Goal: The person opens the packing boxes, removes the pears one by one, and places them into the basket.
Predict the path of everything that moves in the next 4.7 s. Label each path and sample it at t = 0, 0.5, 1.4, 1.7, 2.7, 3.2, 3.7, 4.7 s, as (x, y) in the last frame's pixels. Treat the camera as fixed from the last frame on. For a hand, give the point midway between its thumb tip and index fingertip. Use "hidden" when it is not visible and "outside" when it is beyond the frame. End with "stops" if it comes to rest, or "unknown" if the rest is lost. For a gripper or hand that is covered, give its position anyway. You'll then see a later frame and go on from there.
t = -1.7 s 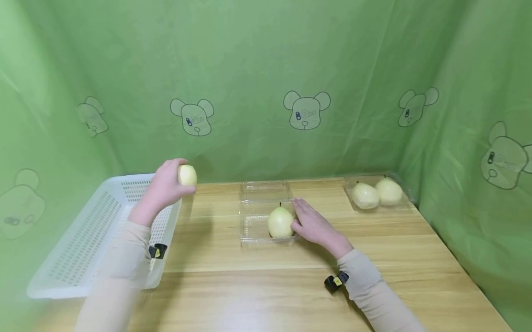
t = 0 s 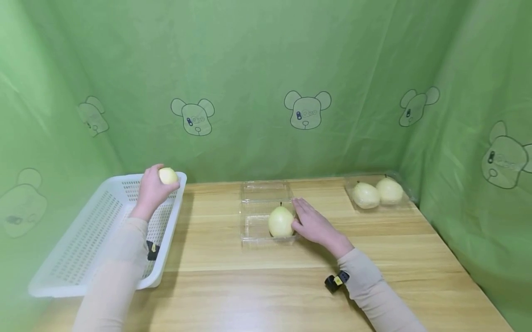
pale yellow pear: (167, 177) (163, 182) (165, 191) (166, 193) (166, 201) (166, 202) (167, 201) (164, 208)
left hand: (184, 174) (179, 179) (181, 187) (182, 190) (182, 197) (183, 198) (186, 196) (185, 194)

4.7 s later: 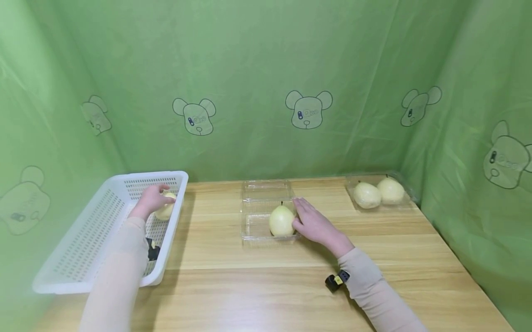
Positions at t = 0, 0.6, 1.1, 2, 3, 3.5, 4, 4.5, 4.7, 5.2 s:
left hand: (186, 193) (182, 185) (180, 176) (181, 169) (194, 168) (211, 174) (223, 179) (239, 182) (245, 183) (262, 190)

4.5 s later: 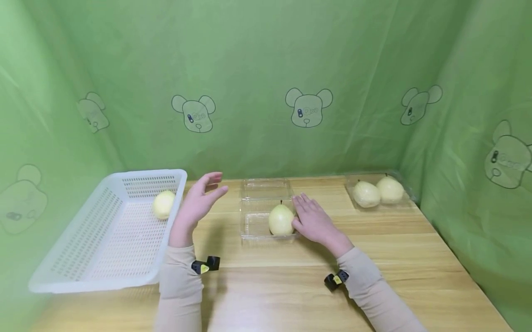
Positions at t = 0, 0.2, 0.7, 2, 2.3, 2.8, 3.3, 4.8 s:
left hand: (238, 180) (245, 182) (261, 189) (291, 204) (293, 206) (295, 208) (293, 210) (291, 214)

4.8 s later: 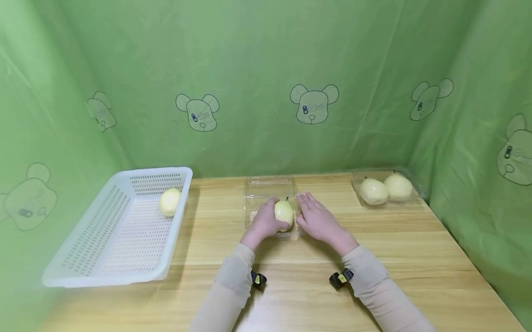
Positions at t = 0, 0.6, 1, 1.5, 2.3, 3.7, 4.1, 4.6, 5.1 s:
pale yellow pear: (283, 216) (282, 214) (280, 211) (278, 205) (275, 198) (251, 184) (242, 179) (231, 174) (217, 173)
left hand: (296, 211) (295, 210) (295, 208) (292, 203) (290, 196) (265, 183) (256, 180) (244, 174) (231, 171)

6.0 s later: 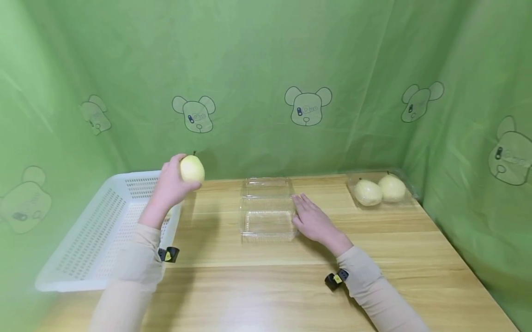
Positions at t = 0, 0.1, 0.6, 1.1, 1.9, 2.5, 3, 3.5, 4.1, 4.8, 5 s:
pale yellow pear: (192, 170) (190, 170) (181, 170) (170, 169) (162, 171) (159, 175) (156, 178) (152, 180) (147, 185) (143, 192) (143, 194)
left hand: (205, 169) (204, 169) (195, 169) (185, 168) (176, 169) (173, 173) (171, 175) (167, 177) (161, 182) (158, 188) (157, 190)

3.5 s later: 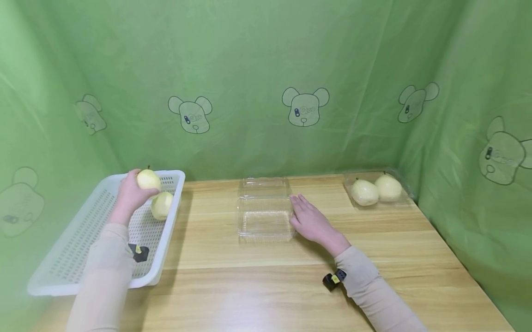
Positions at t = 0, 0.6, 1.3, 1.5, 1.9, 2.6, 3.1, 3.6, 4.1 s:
pale yellow pear: (148, 183) (143, 187) (139, 195) (138, 196) (138, 201) (140, 204) stops
left hand: (163, 179) (157, 184) (154, 190) (153, 192) (154, 195) (157, 199) stops

